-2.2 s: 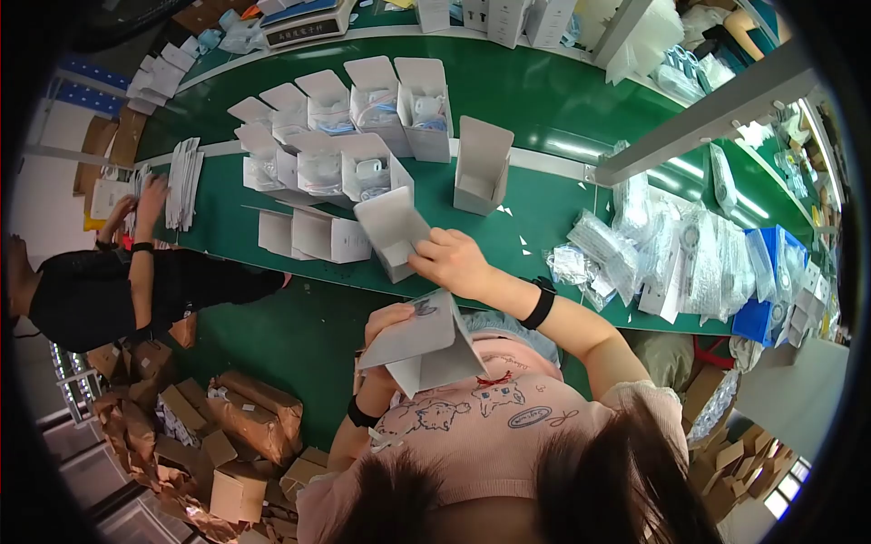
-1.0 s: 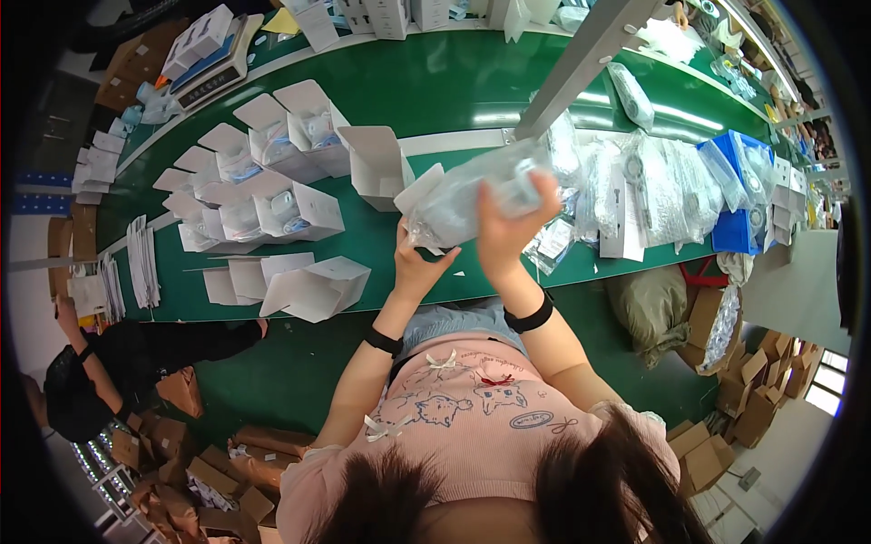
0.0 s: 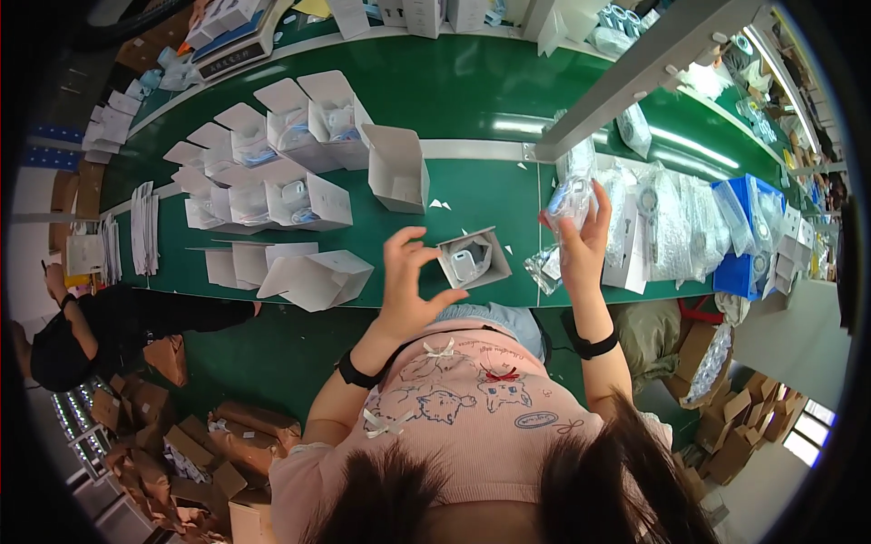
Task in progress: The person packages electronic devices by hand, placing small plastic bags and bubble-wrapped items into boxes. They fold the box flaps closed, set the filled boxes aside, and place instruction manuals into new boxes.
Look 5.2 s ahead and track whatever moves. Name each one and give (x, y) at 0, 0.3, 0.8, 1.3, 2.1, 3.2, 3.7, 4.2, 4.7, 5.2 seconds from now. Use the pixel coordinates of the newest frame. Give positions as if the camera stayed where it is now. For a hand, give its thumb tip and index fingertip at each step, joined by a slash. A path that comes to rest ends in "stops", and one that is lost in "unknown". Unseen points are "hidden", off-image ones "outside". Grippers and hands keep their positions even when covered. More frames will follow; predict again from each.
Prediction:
white product box: (474, 258) (472, 253) (466, 259) (484, 205) (362, 174) stops
white product box: (318, 279) (318, 279) (318, 279) (318, 279) (318, 279) (318, 279) (318, 279) (318, 279) (315, 272) (283, 355)
white product box: (397, 169) (397, 169) (397, 169) (348, 227) (472, 238) (447, 218) (466, 215) (463, 212) (472, 218) (346, 240)
bubble-wrapped device: (468, 261) (464, 253) (455, 252) (472, 201) hidden hidden hidden hidden hidden hidden
bubble-wrapped device: (633, 126) (633, 126) (633, 126) (633, 126) (567, 83) (540, 189) (587, 247) (518, 214) (446, 224) (314, 246)
small plastic bag with cable: (569, 200) (528, 252) (481, 269) (495, 219) (365, 184) stops
small plastic bag with cable: hidden hidden hidden hidden hidden (573, 262) (559, 270) (468, 226) (470, 235) (350, 251)
left hand: (456, 277)/(436, 249) (463, 265)/(454, 260) (406, 224)/(394, 212) (371, 268)/(353, 268) (469, 275)/(461, 230) (481, 245)/(441, 222) (471, 238)/(451, 213) (452, 212)/(440, 208) (342, 287)/(326, 278) (308, 390)/(297, 382)
right hand: (551, 224)/(572, 197) (519, 260)/(548, 239) (491, 296)/(490, 264) (469, 248)/(481, 198) (526, 75)/(545, 56) (496, 206)/(533, 175) (560, 269)/(550, 254) (481, 241)/(486, 218) (464, 255)/(481, 201) (363, 269)/(365, 216)

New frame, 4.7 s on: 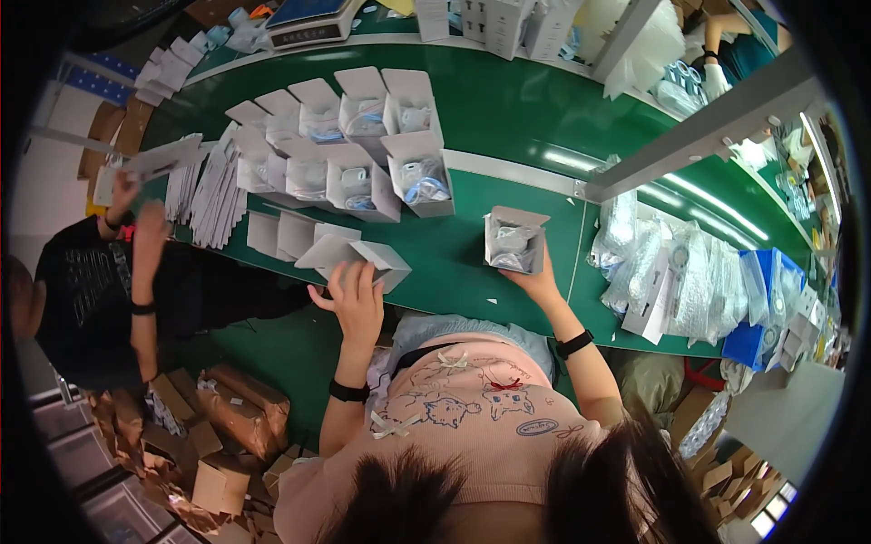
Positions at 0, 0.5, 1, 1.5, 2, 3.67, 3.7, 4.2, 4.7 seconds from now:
white product box: (357, 261) (313, 334) (498, 283) (560, 225) (559, 218) (528, 250) (528, 250) (528, 241) (518, 239)
white product box: (516, 241) (391, 236) (380, 240) stops
bubble-wrapped device: (512, 242) (394, 237) hidden hidden hidden hidden hidden hidden hidden
bubble-wrapped device: (615, 228) (615, 228) (615, 228) (602, 234) (641, 242) (525, 255) (526, 255) (523, 247) (517, 244)
small plastic bag with cable: (510, 256) (395, 248) hidden hidden hidden hidden hidden hidden hidden
small plastic bag with cable: hidden hidden hidden hidden hidden (595, 259) (601, 248) (524, 256) (516, 259)
left hand: (380, 280)/(367, 268) (331, 372)/(324, 363) (527, 334)/(529, 303) (550, 268)/(547, 211) (560, 265)/(532, 222) (510, 236)/(501, 234) (511, 236)/(501, 234) (512, 235)/(503, 226) (393, 273)/(384, 268)
right hand: (500, 274)/(526, 225) (400, 268)/(413, 217) (559, 303)/(506, 268) (608, 188)/(621, 174) (665, 251)/(697, 244) (603, 263)/(597, 250) (609, 258)/(606, 243) (530, 290)/(530, 263) (500, 282)/(524, 228)

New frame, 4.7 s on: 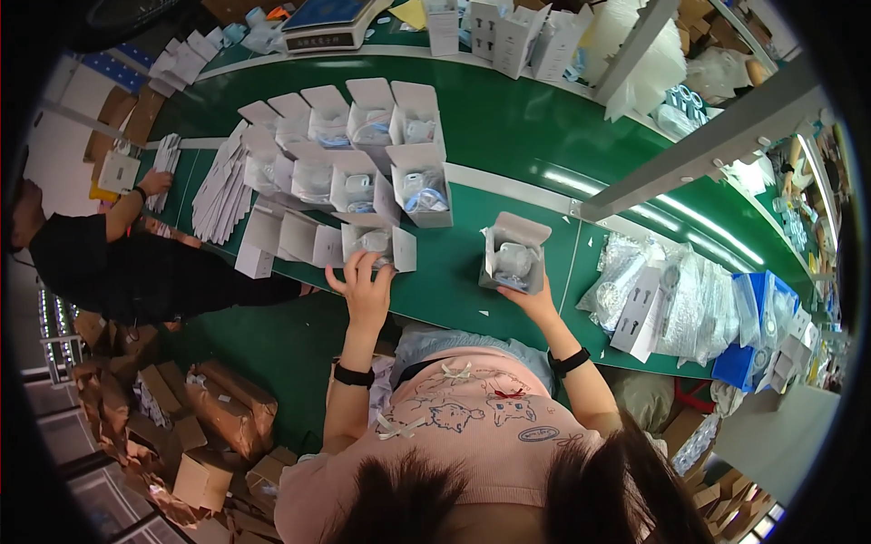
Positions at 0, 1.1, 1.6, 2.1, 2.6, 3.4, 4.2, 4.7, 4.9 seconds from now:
white product box: (514, 254) (502, 224) (491, 184) (482, 187) stops
white product box: (316, 242) (316, 242) (316, 242) (316, 242) (261, 270) (528, 274) (603, 274) (575, 273) (569, 262)
white product box: (283, 234) (283, 234) (283, 234) (283, 234) (200, 280) (468, 264) (474, 284) stops
bubble-wrapped device: (513, 260) (503, 231) (489, 191) (482, 185) stops
bubble-wrapped device: hidden hidden hidden hidden (614, 286) (614, 286) (600, 281) (638, 256) (579, 270)
left hand: (390, 279)/(382, 273) (382, 289)/(381, 284) (343, 265)/(305, 256) (335, 260)/(293, 245) (207, 293)/(192, 298) (508, 277)/(495, 260) (582, 307)/(590, 269) (580, 299)/(561, 267) (576, 296)/(549, 266)
right hand: (495, 295)/(522, 245) (484, 258)/(512, 223) (479, 234)/(501, 186) (497, 274)/(505, 248) (430, 323)/(424, 296) (530, 312)/(542, 257) (606, 259)/(630, 238) (638, 270)/(668, 255) (616, 280)/(629, 254)

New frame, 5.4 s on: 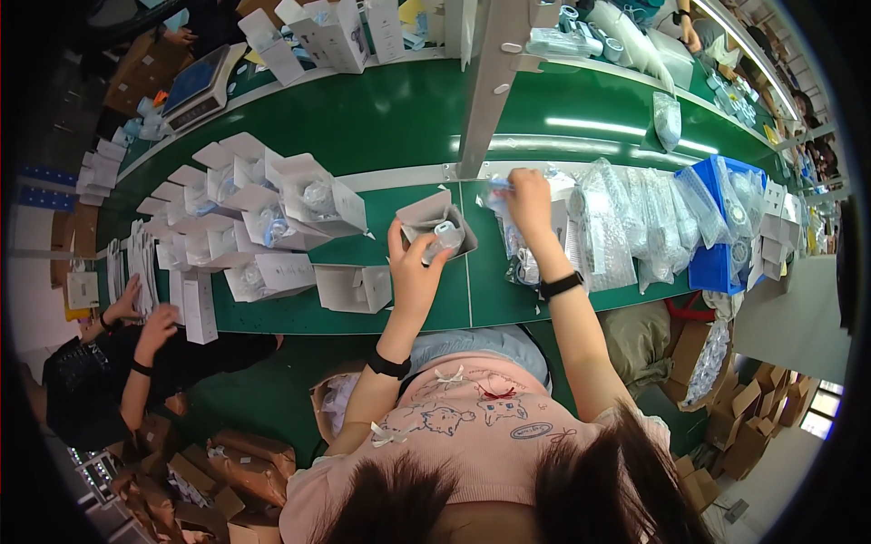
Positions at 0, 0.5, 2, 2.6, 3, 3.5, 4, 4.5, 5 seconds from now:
white product box: (437, 228) (432, 226) (318, 259) stops
white product box: (352, 287) (352, 287) (287, 367) (463, 226) (477, 211) (434, 226) (398, 237) (399, 235) (410, 228)
bubble-wrapped device: (604, 224) (604, 224) (604, 224) (604, 211) (542, 255) (435, 247) (404, 238) (401, 233) (412, 227)
small plastic bag with cable: (497, 197) (439, 236) (328, 268) stops
small plastic bag with cable: hidden hidden hidden hidden hidden hidden (521, 209) (465, 227) (418, 282)
left hand: (450, 252)/(430, 240) (423, 238)/(417, 236) (273, 420)/(297, 367) (475, 257)/(441, 209) (480, 262)/(453, 222) (462, 260)/(411, 242) (413, 257)/(384, 239) (389, 233)/(377, 232) (386, 229)/(381, 225)
right hand: (508, 196)/(512, 173) (453, 239)/(447, 223) (350, 283)/(344, 237) (584, 258)/(603, 227) (579, 261)/(569, 233) (455, 252)/(446, 239) (518, 198)/(515, 193) (498, 199)/(496, 189) (408, 276)/(399, 260)

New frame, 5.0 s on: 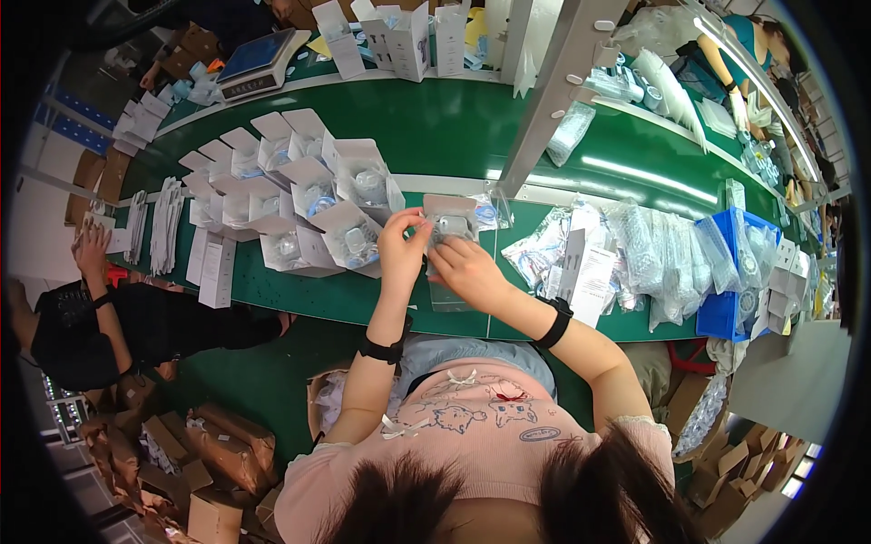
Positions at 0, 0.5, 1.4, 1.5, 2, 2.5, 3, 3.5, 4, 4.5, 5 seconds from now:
white product box: (316, 193) (316, 193) (316, 193) (316, 193) (316, 193) (316, 193) (316, 193) (316, 193) (316, 193) (334, 113) (356, 69)
white product box: (369, 178) (369, 178) (369, 178) (369, 178) (369, 178) (369, 178) (369, 178) (369, 178) (369, 178) (383, 173) (527, 67)
white product box: (450, 228) (442, 226) (440, 238) (440, 238) (440, 238) (440, 238) (447, 174) (494, 69) (356, 62) stops
pair of filled white boxes: (294, 143) (294, 143) (294, 143) (294, 143) (294, 143) (310, 150) (311, 139) (339, 99) (269, 95) stops
bubble-wrapped device: (369, 184) (369, 184) (369, 184) (369, 184) (369, 184) (369, 184) (369, 184) (369, 184) (369, 184) (384, 185) (540, 68)
bubble-wrapped device: (452, 228) (440, 224) (434, 231) (434, 231) (434, 231) (434, 231) (456, 182) (497, 64) hidden hidden hidden
bubble-wrapped device: (570, 133) (570, 133) (570, 133) (493, 95) (535, 188) hidden hidden hidden hidden hidden hidden
small plastic bag with cable: (320, 204) (320, 204) (320, 204) (320, 204) (320, 204) (320, 204) (320, 204) (320, 204) (320, 204) (341, 120) (357, 58)
small plastic bag with cable: (450, 279) (440, 249) (433, 248) (433, 248) (433, 248) (433, 248) (440, 188) (492, 68) hidden hidden hidden
left hand: (426, 226)/(422, 222) (424, 232)/(422, 221) (361, 255)/(353, 237) (334, 258)/(327, 239) (195, 119)/(192, 95) (298, 137)/(309, 121) (293, 108)/(291, 105) (318, 66)/(321, 63) (320, 159)/(332, 139) (322, 95)/(337, 88) (337, 61)/(333, 53)
right hand: (441, 272)/(435, 256) (449, 270)/(441, 252) (567, 140)/(558, 125) (540, 122)/(529, 109) (576, 196)/(567, 189) (487, 275)/(498, 204) (456, 216)/(490, 163) (484, 84)/(525, 78) (395, 196)/(416, 137) (390, 219)/(418, 164) (520, 69)/(565, 82)

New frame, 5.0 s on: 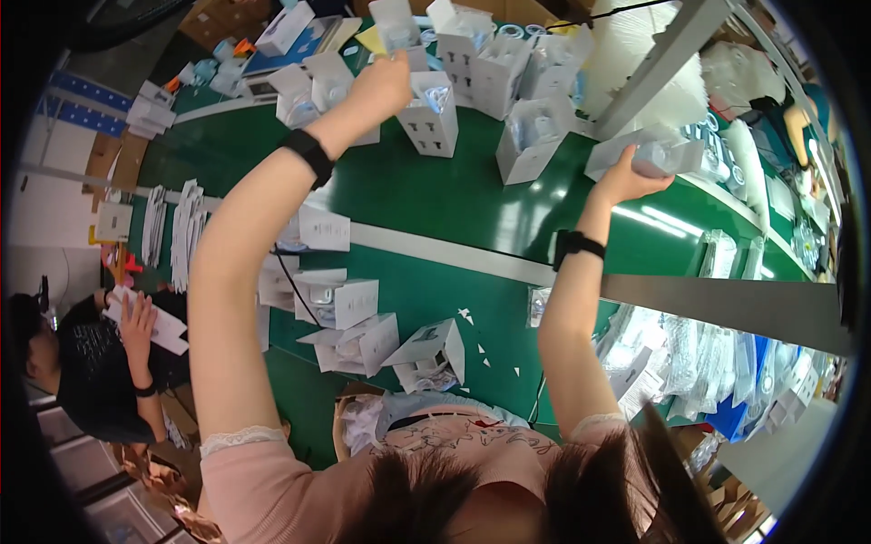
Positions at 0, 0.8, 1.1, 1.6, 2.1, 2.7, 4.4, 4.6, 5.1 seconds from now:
white product box: (429, 112) (346, 137) stops
white product box: (642, 158) (580, 170) stops
white product box: (429, 356) (433, 355) (432, 346) (679, 375) hidden hidden (495, 179) stops
pair of filled white boxes: (320, 292) (320, 292) (311, 298) (326, 299) (492, 245) (572, 180) (392, 149) stops
white product box: (313, 228) (313, 228) (313, 228) (313, 228) (313, 228) (313, 228) (313, 228) (289, 221) (436, 358)
pair of filled white boxes: (241, 222) (241, 222) (241, 222) (241, 222) (241, 222) (241, 222) (241, 222) (250, 220) (227, 208)
small plastic bag with cable: (437, 377) (444, 367) (445, 358) (684, 390) hidden hidden hidden hidden hidden
left hand: (401, 91)/(395, 76) (289, 289)/(301, 266) (292, 278)/(296, 269) (298, 280)/(304, 271) (476, 202)/(475, 196) (577, 153)/(573, 142) (228, 217)/(235, 185) (240, 210)/(244, 197) (183, 200)/(190, 190)
right hand: (627, 146)/(670, 174) (442, 379)/(452, 314) (445, 373)/(456, 312) (654, 400)/(685, 367) (724, 217)/(739, 222) (699, 324)/(720, 308) (353, 271)/(363, 205) (313, 252)/(320, 189) (449, 387)/(461, 321)

